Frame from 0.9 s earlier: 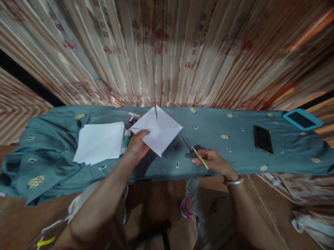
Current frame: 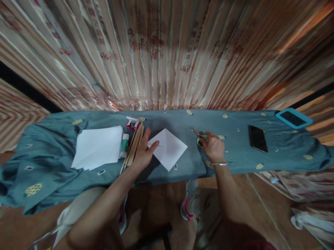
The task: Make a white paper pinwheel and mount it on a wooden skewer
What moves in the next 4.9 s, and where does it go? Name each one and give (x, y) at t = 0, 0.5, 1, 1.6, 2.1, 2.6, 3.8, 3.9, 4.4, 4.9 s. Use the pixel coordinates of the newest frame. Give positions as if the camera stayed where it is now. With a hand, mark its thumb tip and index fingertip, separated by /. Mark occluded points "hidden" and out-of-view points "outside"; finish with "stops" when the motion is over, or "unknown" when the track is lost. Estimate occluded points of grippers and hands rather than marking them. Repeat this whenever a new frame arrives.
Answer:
green and white glue stick: (124, 146) (125, 143) (125, 141) (133, 147) (160, 147) (159, 148) (169, 143) (170, 142) (186, 137) (174, 139)
white glue stick cap: (126, 137) (126, 137) (127, 138) (128, 137) (136, 138) (146, 150) (151, 148) (152, 148) hidden hidden
left hand: (158, 141)/(152, 128) (143, 143)/(147, 134) (131, 143)/(128, 128) (136, 138)/(132, 129) (143, 138)/(141, 133) (162, 149)/(162, 143) (161, 146)/(161, 140) (163, 148)/(162, 139) (162, 160)/(172, 153) (163, 161)/(172, 155)
right hand: (203, 138)/(205, 134) (177, 139)/(175, 135) (172, 139)/(169, 135) (146, 151)/(147, 146) (167, 149)/(167, 144) (168, 154)/(167, 147) (174, 145)/(174, 141) (177, 144)/(177, 141) (187, 136)/(188, 135) (170, 141)/(172, 141)

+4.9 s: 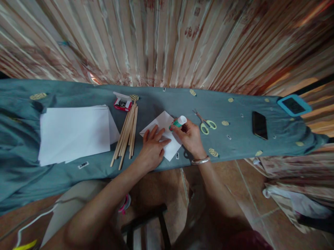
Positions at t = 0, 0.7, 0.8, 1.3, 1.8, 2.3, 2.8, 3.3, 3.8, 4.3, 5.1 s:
green and white glue stick: (178, 123) (172, 125) (172, 125) (171, 125) (171, 126) (173, 125) (174, 125) (173, 124) (179, 122) (187, 121) (165, 131)
left hand: (162, 149)/(171, 142) (161, 149)/(172, 142) (161, 150)/(172, 142) (161, 149)/(171, 142) (161, 149)/(172, 141) (162, 149)/(172, 142) (162, 149)/(172, 141) (162, 149)/(172, 142) (162, 149)/(171, 142) (150, 123)/(156, 122) (145, 122)/(150, 121)
right hand: (171, 126)/(173, 126) (166, 130)/(170, 132) (166, 130)/(169, 132) (165, 130)/(168, 132) (165, 131)/(168, 133) (166, 131)/(170, 134) (167, 131)/(171, 133) (167, 130)/(170, 132) (171, 127)/(171, 130) (189, 118)/(179, 121) (166, 133)/(164, 127)

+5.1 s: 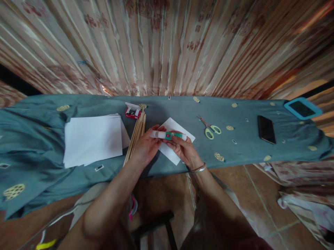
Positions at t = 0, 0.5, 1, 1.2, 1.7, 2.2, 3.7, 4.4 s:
green and white glue stick: (173, 136) (171, 137) (165, 136) (163, 137) (158, 138) (125, 133) (129, 138) (129, 138)
white glue stick cap: (154, 134) (155, 134) (154, 132) (154, 130) (149, 128) (127, 125) (132, 128) (132, 128)
left hand: (153, 128)/(158, 127) (154, 128)/(158, 126) (159, 134)/(156, 124) (160, 131)/(156, 122) (161, 134)/(160, 130) (129, 133)/(125, 132) (179, 159)/(181, 154) (174, 152)/(175, 152)
right hand: (173, 138)/(171, 132) (169, 140)/(170, 133) (171, 136)/(166, 135) (168, 138)/(164, 140) (163, 135)/(154, 140) (195, 133)/(192, 131) (179, 158)/(177, 160) (181, 150)/(179, 150)

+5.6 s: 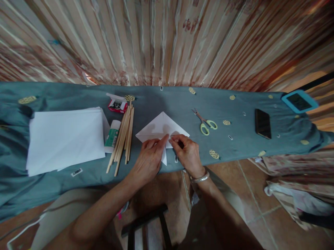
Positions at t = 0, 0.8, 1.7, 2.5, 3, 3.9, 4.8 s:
white paper square with diagonal cuts (pinwheel): (163, 134) (165, 133) (165, 138) (166, 147) stops
left hand: (159, 152)/(169, 136) (161, 151)/(168, 133) (155, 143)/(162, 131) (156, 150)/(165, 151) (157, 151)/(164, 151) (157, 151)/(165, 152) (157, 151)/(167, 148)
right hand: (171, 140)/(170, 140) (171, 140)/(170, 141) (182, 138)/(180, 133) (183, 158)/(179, 154) (179, 154)/(176, 153) (170, 149)/(170, 149) (168, 148)/(169, 149)

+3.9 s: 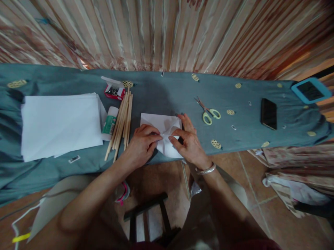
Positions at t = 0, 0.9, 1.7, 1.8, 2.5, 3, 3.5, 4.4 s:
white paper square with diagonal cuts (pinwheel): (162, 133) (163, 133) (163, 133) (163, 132) (163, 133) (163, 141) (172, 137) (168, 138)
left hand: (156, 140)/(164, 140) (157, 139)/(166, 137) (155, 139)/(165, 139) (155, 139)/(165, 139) (154, 135)/(161, 131) (149, 138)/(155, 131) (164, 142)/(161, 118) (161, 139)/(164, 139)
right hand: (169, 138)/(170, 138) (168, 137)/(169, 138) (168, 137)/(166, 134) (167, 138)/(165, 139) (176, 123)/(172, 119) (178, 132)/(177, 129) (191, 139)/(188, 138) (179, 153)/(174, 153)

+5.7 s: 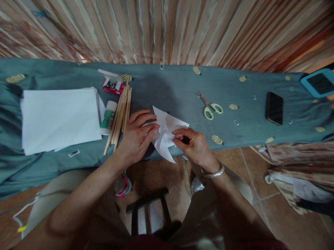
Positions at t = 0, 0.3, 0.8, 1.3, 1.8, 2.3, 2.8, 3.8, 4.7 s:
left hand: (157, 129)/(161, 128) (164, 137)/(165, 136) (168, 142)/(167, 138) (168, 142)/(166, 138) (164, 138)/(167, 135) (162, 152)/(164, 139) (163, 149)/(163, 137) (161, 146)/(163, 139) (165, 147)/(163, 139)

